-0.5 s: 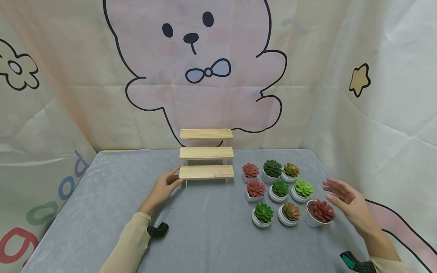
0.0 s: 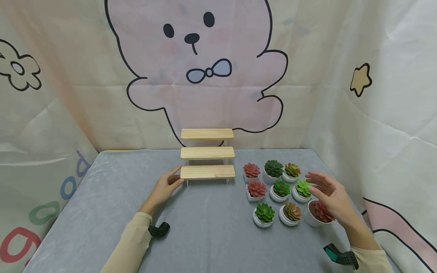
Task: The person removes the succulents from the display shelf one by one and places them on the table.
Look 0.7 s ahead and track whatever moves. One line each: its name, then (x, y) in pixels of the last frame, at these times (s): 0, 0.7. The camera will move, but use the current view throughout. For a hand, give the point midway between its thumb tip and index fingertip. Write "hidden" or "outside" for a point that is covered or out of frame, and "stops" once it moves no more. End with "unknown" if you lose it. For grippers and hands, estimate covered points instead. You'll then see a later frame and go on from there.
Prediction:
right hand: (313, 182) (289, 171)

